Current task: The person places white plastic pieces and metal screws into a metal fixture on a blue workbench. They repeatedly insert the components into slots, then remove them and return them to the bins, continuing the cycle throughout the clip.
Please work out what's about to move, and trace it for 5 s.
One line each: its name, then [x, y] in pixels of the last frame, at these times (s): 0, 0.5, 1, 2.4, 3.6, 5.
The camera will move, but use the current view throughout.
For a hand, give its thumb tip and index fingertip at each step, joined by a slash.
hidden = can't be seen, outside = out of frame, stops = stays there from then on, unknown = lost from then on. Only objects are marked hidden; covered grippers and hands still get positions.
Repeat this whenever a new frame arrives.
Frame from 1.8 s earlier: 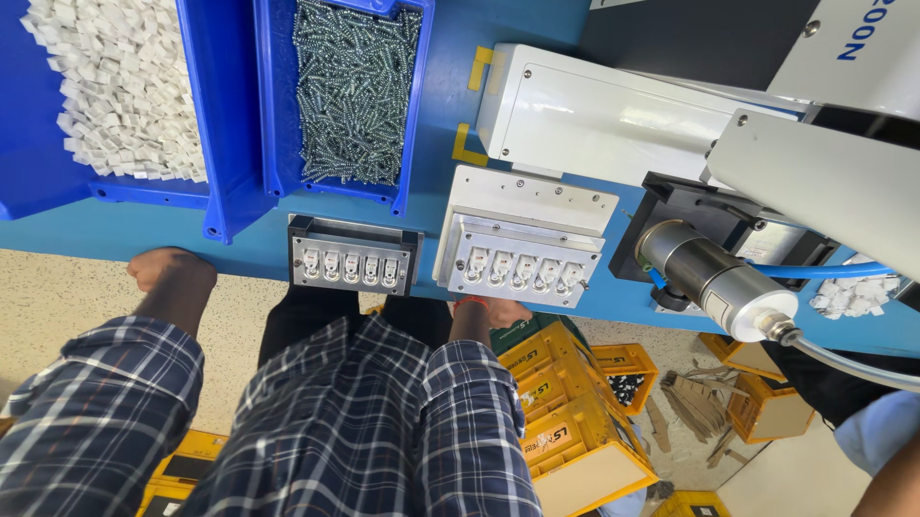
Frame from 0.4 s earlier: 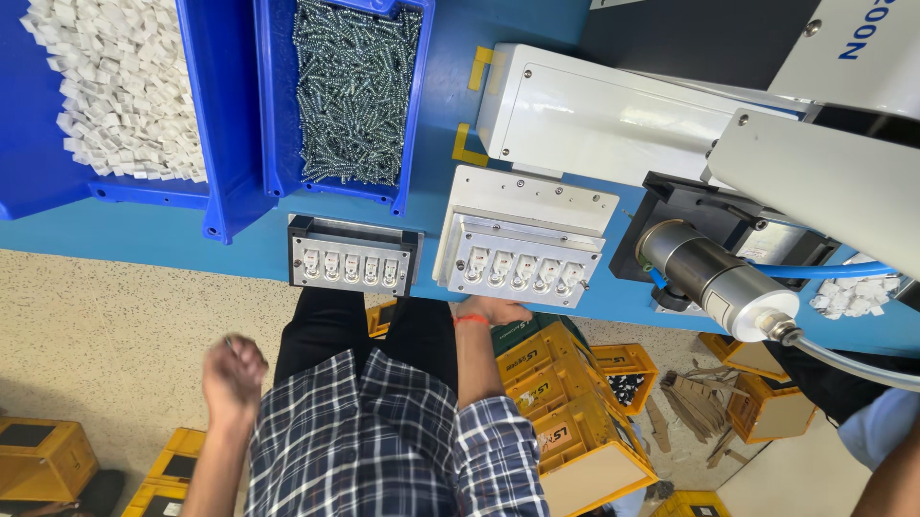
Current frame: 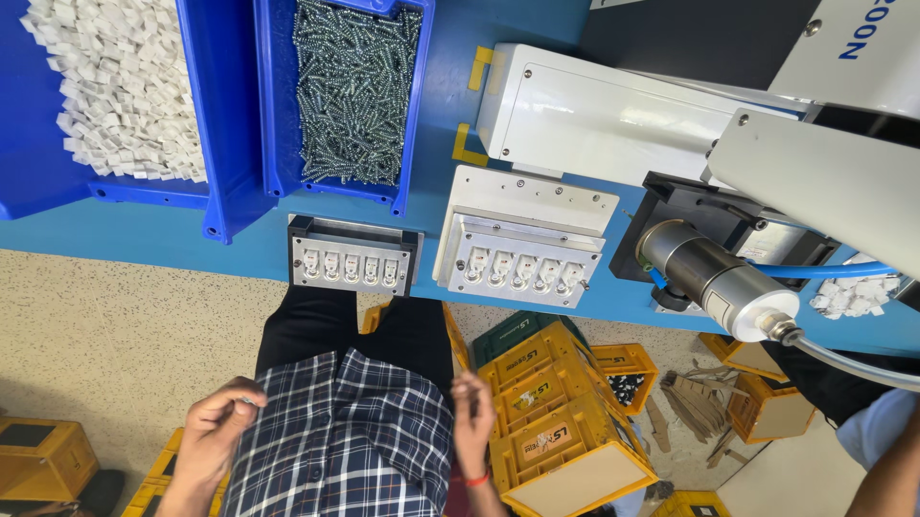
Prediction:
few small metal screws: hidden [269, 404] [241, 382] [232, 297] [263, 306] hidden
left hand: [250, 407]/[262, 401] [268, 412]/[285, 401] [241, 394]/[252, 382] [230, 305]/[252, 293] [261, 312]/[272, 303] [304, 317]/[307, 298]
right hand: [463, 387]/[464, 371] [290, 427]/[285, 415] [245, 407]/[252, 400] [334, 288]/[331, 275] [332, 285]/[329, 270] [329, 283]/[335, 278]

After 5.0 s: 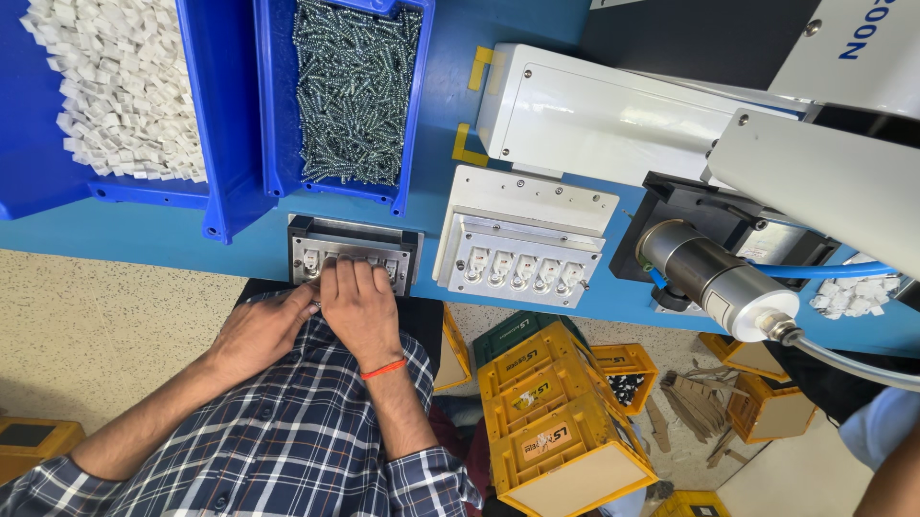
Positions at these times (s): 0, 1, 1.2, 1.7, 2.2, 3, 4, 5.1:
left hand: [307, 312]/[309, 293] [262, 307]/[269, 290] [260, 308]/[268, 289] [259, 303]/[272, 290] [259, 301]/[272, 287] [271, 316]/[284, 306] [268, 298]/[281, 296] [258, 321]/[278, 314]
right hand: [331, 277]/[337, 272] [344, 280]/[353, 276] [349, 281]/[357, 277] [357, 280]/[358, 273] [350, 281]/[353, 270] [284, 316]/[282, 303] [323, 283]/[325, 267] [310, 284]/[305, 262]

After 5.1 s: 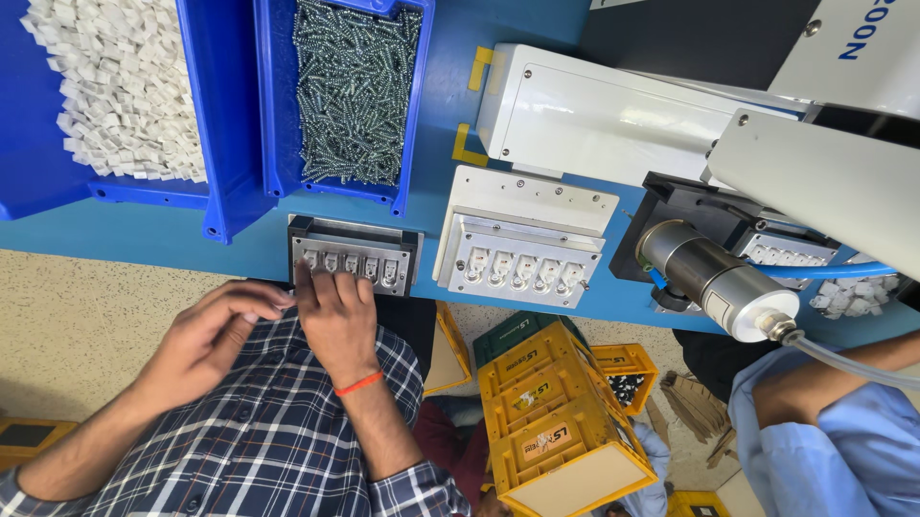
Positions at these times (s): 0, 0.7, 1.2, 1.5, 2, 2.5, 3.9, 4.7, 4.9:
handful of white plastic pieces: hidden hidden [143, 129] [120, 125] [167, 282] [243, 316] [270, 301] [293, 299] [295, 291]
left hand: [255, 321]/[275, 314] [215, 136]/[213, 85] [121, 87]/[145, 94] [93, 99]/[118, 109] [146, 271]/[170, 274] [226, 307]/[261, 303] [258, 296]/[280, 296] [308, 305]/[325, 288] [307, 296]/[326, 277]
right hand: [308, 283]/[303, 261] [349, 323]/[363, 304] [344, 317]/[353, 298] [329, 322]/[343, 298] [228, 371]/[228, 340] [271, 341]/[271, 323] [390, 272]/[393, 262] [323, 316]/[324, 294] [338, 300]/[342, 287]

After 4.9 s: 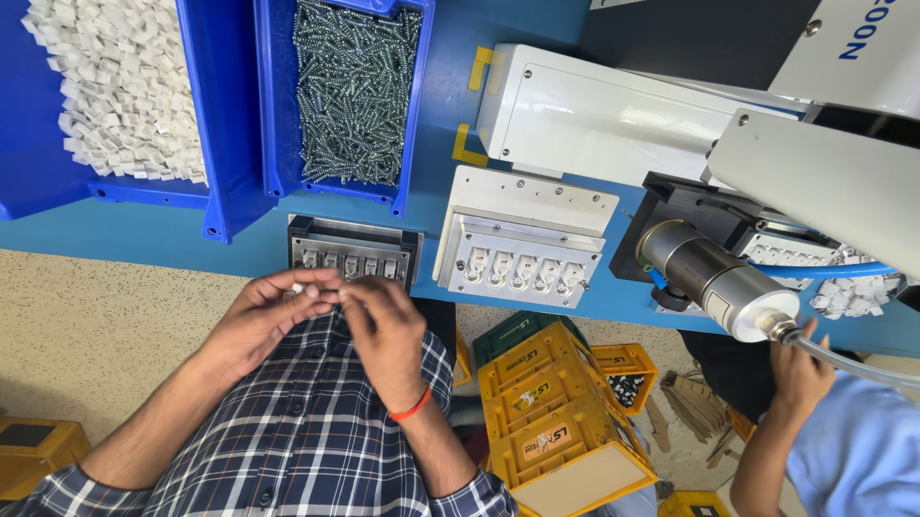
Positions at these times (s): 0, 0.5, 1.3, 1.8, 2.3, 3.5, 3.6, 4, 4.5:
handful of white plastic pieces: [296, 289] [274, 283] [279, 286] [282, 288] [265, 293] [276, 288] [268, 282] [254, 284] [250, 288]
left hand: [309, 294]/[328, 275] [268, 274]/[290, 270] [284, 296]/[306, 295] [284, 286]/[308, 281] [254, 268]/[275, 284] [278, 286]/[300, 265] [268, 280]/[290, 265] [249, 285]/[271, 269] [247, 291]/[270, 275]
right hand: [340, 298]/[344, 285] [372, 273]/[373, 265] [298, 317]/[300, 299] [357, 276]/[352, 266] [351, 267]/[350, 262] [314, 285]/[317, 271] [331, 278]/[333, 264] [332, 267]/[333, 259] [333, 266]/[333, 266]

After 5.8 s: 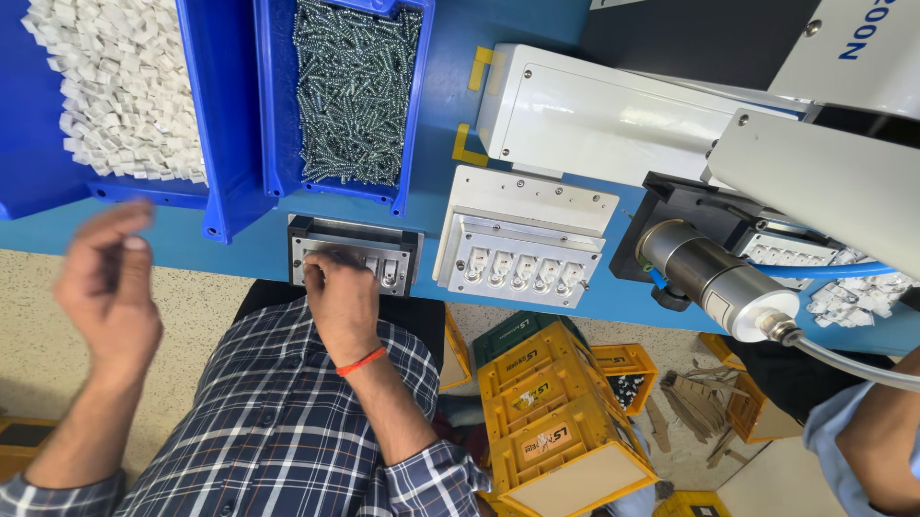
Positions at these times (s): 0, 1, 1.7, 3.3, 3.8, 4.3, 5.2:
bunch of assembled white plastic parts: hidden [349, 267] [359, 272] [185, 281] hidden hidden hidden
left hand: [146, 230]/[151, 221] [310, 278]/[308, 253] [346, 283]/[350, 262] [170, 256]/[194, 260] [316, 298]/[332, 259] [285, 244]/[270, 218] [512, 275]/[537, 240]
right hand: [309, 264]/[306, 258] [336, 272]/[334, 257] [369, 288]/[380, 273] [223, 321]/[202, 289] [773, 259]/[850, 255] [761, 288]/[816, 280] [678, 323]/[702, 302]

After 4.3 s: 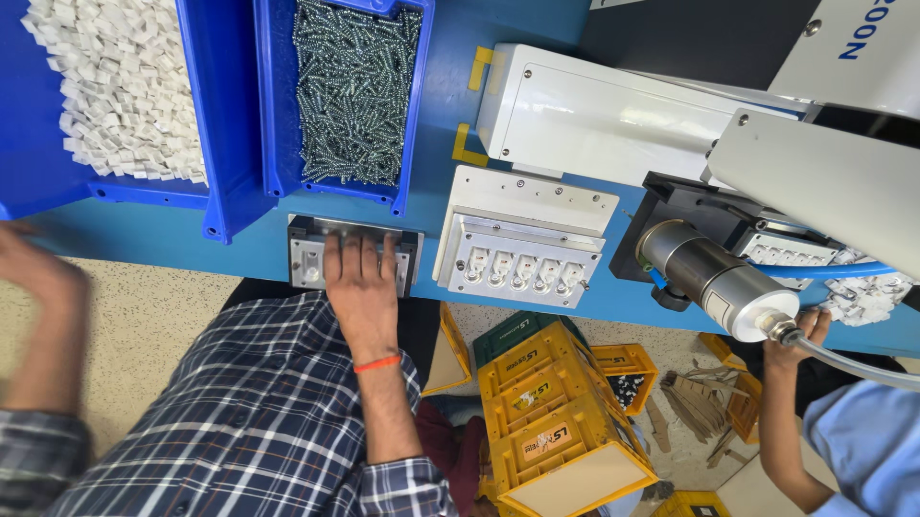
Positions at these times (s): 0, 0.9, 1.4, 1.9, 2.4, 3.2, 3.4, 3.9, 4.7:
metal five-slot fixture plate: [520, 270] [525, 272] [448, 329] [354, 269] stops
metal five-slot fixture plate: [789, 256] [789, 256] [792, 260] [621, 343] [519, 281] [523, 272] stops
left hand: [287, 241]/[271, 215] [514, 272]/[540, 236] [419, 340]/[448, 298] [343, 288]/[360, 240] [351, 291]/[363, 240] [351, 283]/[367, 234] [349, 288]/[368, 243] [370, 323]/[364, 303] [355, 141]/[349, 124]
right hand: [763, 285]/[818, 277] [679, 322]/[703, 301] [794, 260]/[803, 245] [596, 357]/[628, 313] [508, 313]/[515, 246] [507, 306]/[520, 230] [561, 303]/[611, 247] [742, 181]/[762, 158] [608, 315]/[637, 298]

